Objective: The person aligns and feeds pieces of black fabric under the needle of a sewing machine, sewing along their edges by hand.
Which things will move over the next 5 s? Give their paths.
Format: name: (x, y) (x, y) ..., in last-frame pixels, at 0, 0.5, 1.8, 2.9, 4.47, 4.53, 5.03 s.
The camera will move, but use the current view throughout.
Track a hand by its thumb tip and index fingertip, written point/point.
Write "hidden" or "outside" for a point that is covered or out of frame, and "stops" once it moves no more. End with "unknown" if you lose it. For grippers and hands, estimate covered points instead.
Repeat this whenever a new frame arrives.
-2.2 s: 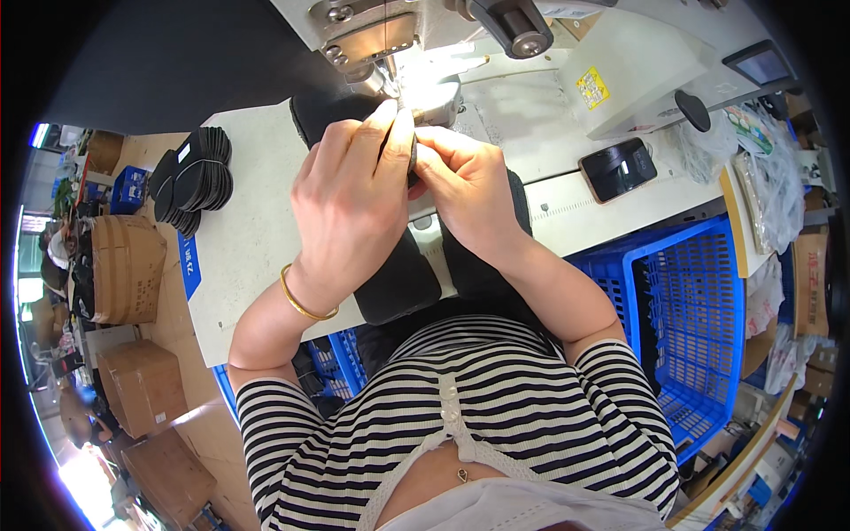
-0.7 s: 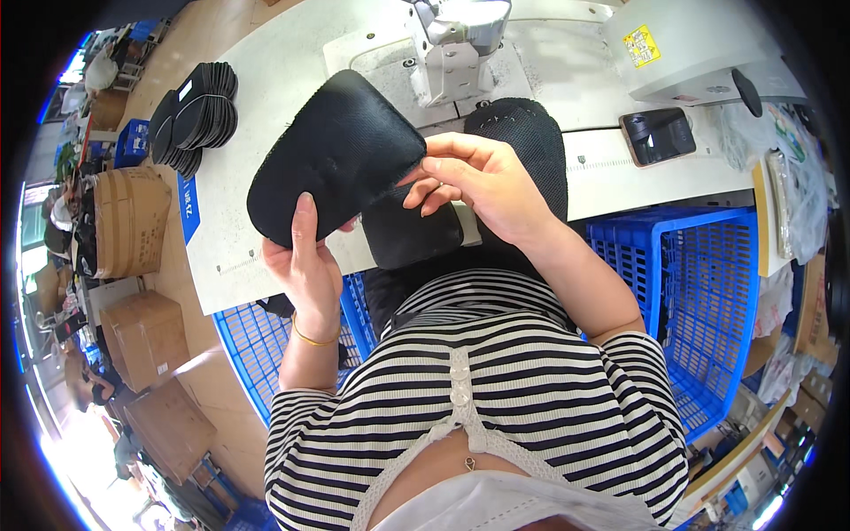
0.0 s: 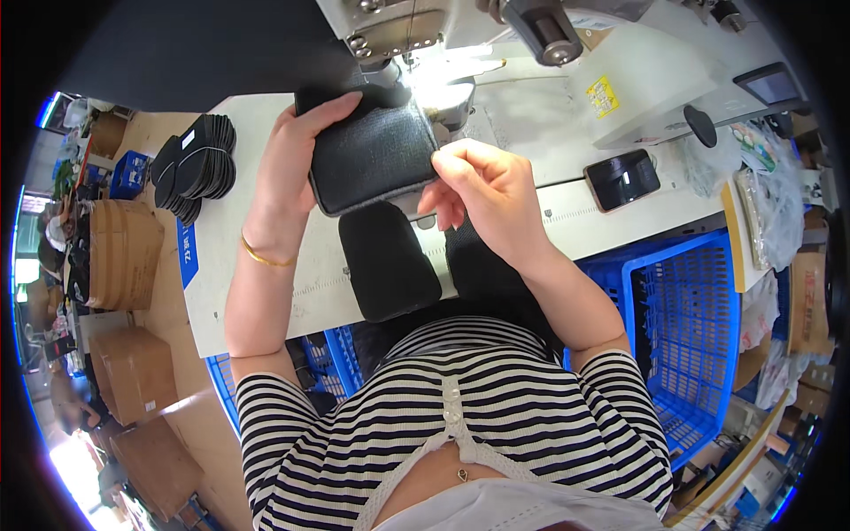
black padded fabric piece: (369, 143) (359, 125) (324, 101) (308, 117) (358, 256) (359, 251) hidden
left hand: (346, 97)/(361, 95) (346, 74)/(355, 71) (380, 145)/(395, 105) (383, 160)/(398, 120) (340, 246)/(353, 233) (339, 240)/(350, 225) (336, 81)/(336, 63)
right hand: (439, 161)/(426, 178) (426, 138)/(415, 161) (434, 137)/(417, 153) (435, 133)/(416, 151) (418, 219)/(404, 214) (425, 215)/(407, 209) (447, 241)/(478, 188)

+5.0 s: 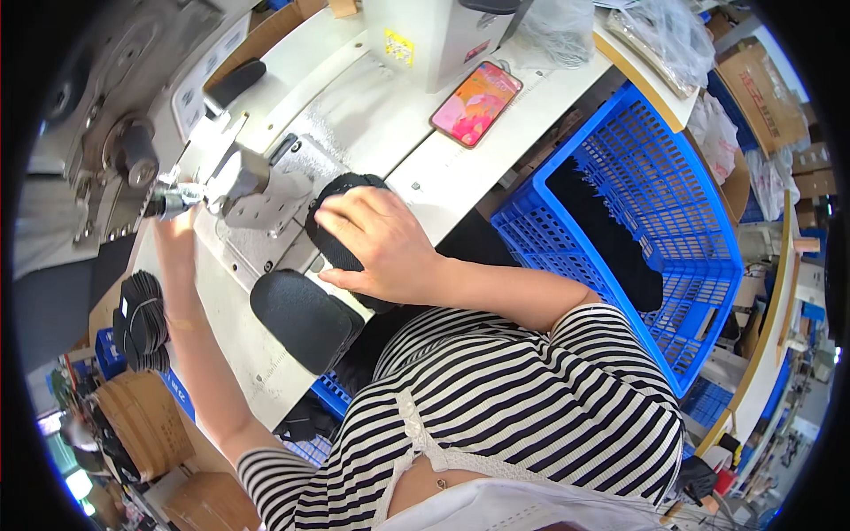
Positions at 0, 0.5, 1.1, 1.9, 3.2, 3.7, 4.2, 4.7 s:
black padded fabric piece: (304, 319) (313, 310) (274, 314) (203, 328) (168, 271) (153, 268) (138, 262) (129, 267)
left hand: (190, 197)/(183, 181) (296, 306)/(248, 296) (255, 294)/(243, 268) (218, 299)/(197, 282) (237, 254)/(204, 231) (237, 277)/(220, 242) (223, 257)/(205, 226) (222, 243)/(207, 224)
right hand: (331, 278)/(323, 219) (342, 262)/(331, 204) (294, 266)/(278, 273) (307, 275)/(294, 254) (249, 230)/(240, 223) (251, 269)/(222, 254) (235, 265)/(201, 238) (231, 260)/(195, 227)

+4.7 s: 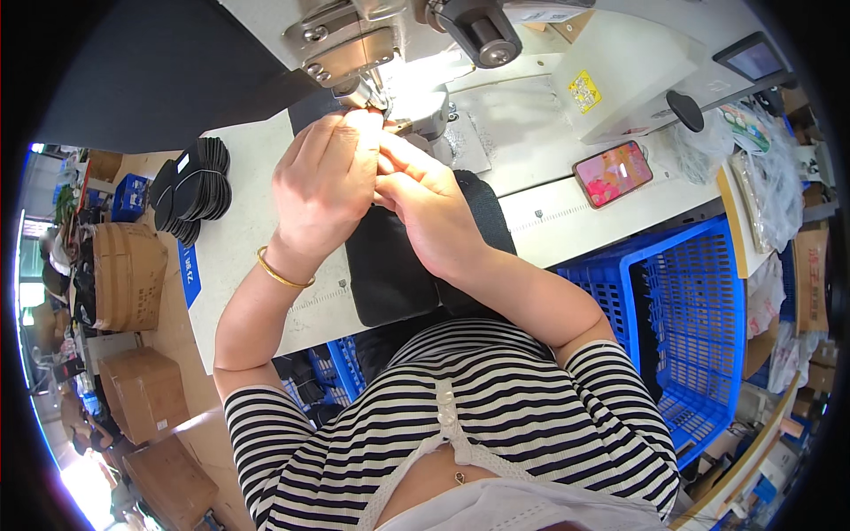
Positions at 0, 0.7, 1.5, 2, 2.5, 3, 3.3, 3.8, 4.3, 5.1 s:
black padded fabric piece: (319, 112) (323, 109) (351, 171) (343, 153) (302, 131) (283, 133) (281, 131) (323, 106) (331, 127) (342, 147)
left hand: (370, 159)/(373, 133) (361, 150)/(369, 117) (376, 232)/(388, 205) (367, 198)/(382, 168) (361, 169)/(374, 143) (355, 144)/(368, 115) (354, 143)/(366, 114) (363, 145)/(370, 112) (316, 170)/(315, 103) (371, 197)/(398, 155)
right hand: (373, 180)/(349, 128) (382, 172)/(359, 134) (410, 213)/(395, 226) (418, 190)/(407, 213) (406, 139)/(389, 162) (402, 159)/(385, 176) (395, 171)/(379, 189) (392, 184)/(379, 204) (396, 191)/(383, 206) (409, 181)/(394, 183)

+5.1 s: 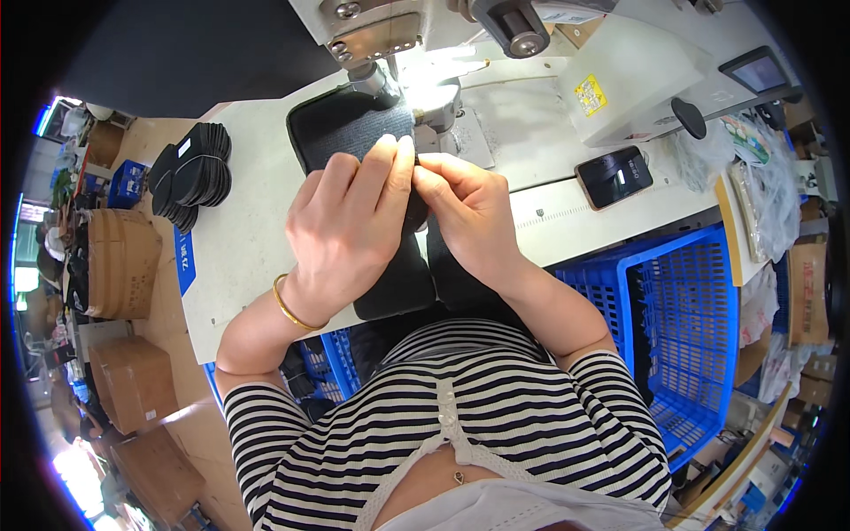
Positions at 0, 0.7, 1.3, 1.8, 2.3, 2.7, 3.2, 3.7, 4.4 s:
black padded fabric piece: (351, 135) (336, 111) (366, 146) hidden hidden hidden hidden hidden hidden
black padded fabric piece: (397, 279) (397, 279) (397, 279) (397, 279) (391, 255) (383, 226) (362, 206) (369, 196) (356, 122)
left hand: (377, 186)/(407, 145) (381, 163)/(397, 121) (330, 101)/(338, 87) (368, 215)/(329, 191) (389, 253)/(366, 215) (393, 207)/(385, 178) (335, 202)/(324, 173) (318, 195)/(309, 170) (339, 81)/(327, 77)
right hand: (417, 173)/(400, 174) (410, 148)/(390, 145) (458, 225)/(493, 173) (457, 230)/(469, 185) (485, 204)/(491, 174) (446, 194)/(433, 180) (439, 238)/(445, 231) (432, 236)/(434, 221) (419, 152)/(405, 157)

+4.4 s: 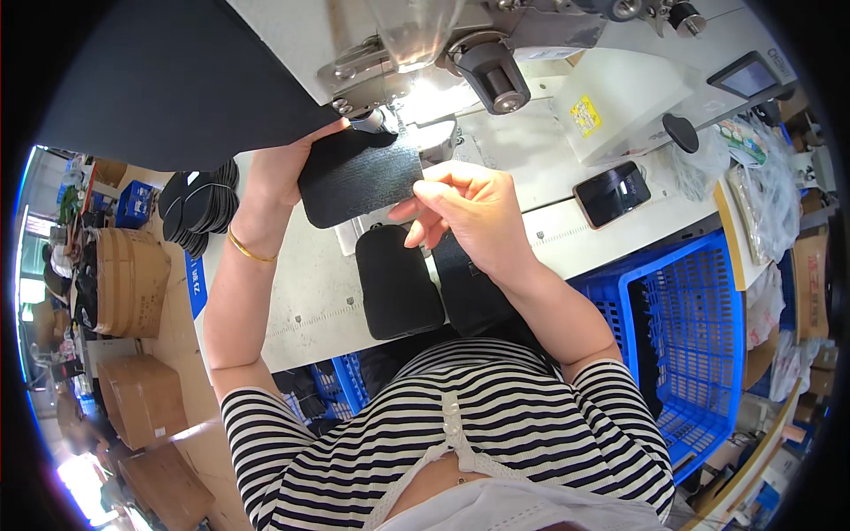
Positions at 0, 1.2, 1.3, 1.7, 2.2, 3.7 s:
black padded fabric piece: (360, 170) (372, 155) (370, 153) (345, 139) (326, 135) (359, 196)
left hand: (343, 115)/(331, 111) (371, 208)/(388, 176) (368, 207)/(385, 174) (370, 199)/(381, 162) (373, 177)/(382, 147) (389, 242)/(410, 228)
right hand: (421, 186)/(408, 190) (395, 220)/(372, 187) (392, 224)/(367, 185) (385, 211)/(367, 166) (375, 198)/(366, 147) (417, 230)/(413, 247)

